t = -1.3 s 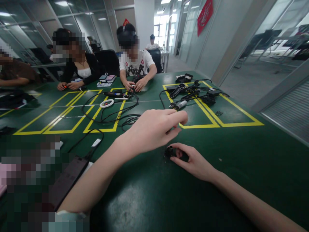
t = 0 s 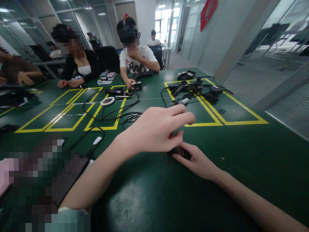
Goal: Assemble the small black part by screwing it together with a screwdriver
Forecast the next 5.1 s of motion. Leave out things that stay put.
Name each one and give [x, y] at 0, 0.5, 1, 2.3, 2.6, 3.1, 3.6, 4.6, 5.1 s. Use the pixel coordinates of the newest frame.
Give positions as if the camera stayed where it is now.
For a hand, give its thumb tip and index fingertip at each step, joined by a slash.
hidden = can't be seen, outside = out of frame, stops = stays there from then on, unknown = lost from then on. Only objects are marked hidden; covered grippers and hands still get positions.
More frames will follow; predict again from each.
left hand: [178, 130]/[186, 127] [177, 128]/[187, 126] [175, 131]/[186, 126] [175, 130]/[189, 128] [174, 134]/[187, 127] [176, 133]/[188, 128] [174, 131]/[191, 130] [175, 132]/[194, 125] [175, 133]/[191, 128]

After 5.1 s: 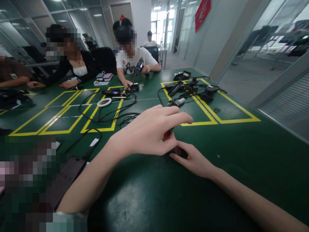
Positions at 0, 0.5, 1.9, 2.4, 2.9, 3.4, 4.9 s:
left hand: [171, 133]/[187, 127] [172, 131]/[187, 129] [180, 128]/[187, 133] [175, 129]/[186, 128] stops

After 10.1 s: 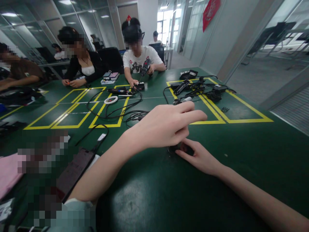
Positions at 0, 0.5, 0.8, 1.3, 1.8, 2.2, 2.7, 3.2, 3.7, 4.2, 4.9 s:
orange and black screwdriver: [178, 131] [178, 130] [178, 130] [177, 131] [177, 131] [177, 131] [177, 131] [181, 132] [179, 118] [175, 120] [173, 120]
left hand: [184, 122]/[198, 121] [183, 126]/[197, 123] [183, 126]/[196, 122] [184, 127]/[195, 123] [183, 125]/[195, 122] [183, 126]/[194, 123] [184, 124]/[197, 121] [189, 126]/[203, 123] [199, 110]/[186, 118] [190, 108]/[179, 107] [189, 105]/[179, 105]
right hand: [176, 150]/[175, 148] [176, 149]/[175, 149] [175, 150]/[174, 148] [176, 150]/[174, 148] [175, 151]/[173, 147] [175, 154]/[173, 149] [173, 154]/[175, 148] [174, 151]/[171, 147] [175, 150]/[168, 142] stops

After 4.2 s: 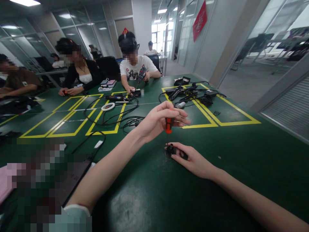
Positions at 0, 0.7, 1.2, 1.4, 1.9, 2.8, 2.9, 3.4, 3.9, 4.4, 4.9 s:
orange and black screwdriver: [168, 126] [167, 126] [167, 126] [166, 125] [162, 125] [168, 125] [170, 126] [170, 124] [171, 124] [168, 128] [170, 131]
small black part: [171, 149] [171, 149] [171, 149] [171, 149] [171, 149] [170, 150] [170, 150] [170, 150] [170, 150] [165, 146] [168, 152]
left hand: [182, 114]/[172, 113] [180, 112]/[172, 112] [182, 111]/[173, 115] [173, 103]/[175, 117] [172, 101]/[172, 120] [187, 116]/[158, 116] [191, 120]/[159, 119] [165, 96]/[164, 117] [171, 124]/[177, 144] [164, 117]/[170, 135] [166, 119]/[183, 142]
right hand: [172, 155]/[165, 147] [171, 155]/[165, 148] [171, 155]/[165, 148] [172, 155]/[165, 148] [171, 155]/[165, 148] [176, 148]/[171, 139] [179, 141]/[176, 133] [163, 130]/[168, 130] [167, 129]/[163, 118] [173, 120]/[159, 115] [171, 119]/[160, 118]

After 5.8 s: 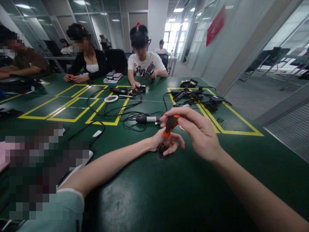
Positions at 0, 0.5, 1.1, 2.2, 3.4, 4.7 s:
orange and black screwdriver: [169, 129] [169, 132] [171, 132] [169, 131] [174, 122] [173, 123]
left hand: [172, 120]/[182, 148] [170, 121]/[179, 143] [170, 119]/[177, 142] [159, 137]/[158, 142] [169, 152]/[159, 149] [170, 153]/[158, 148]
right hand: [177, 117]/[163, 117] [174, 122]/[162, 122] [172, 124]/[167, 120] [166, 128]/[161, 120] [177, 116]/[168, 105] [172, 120]/[167, 104]

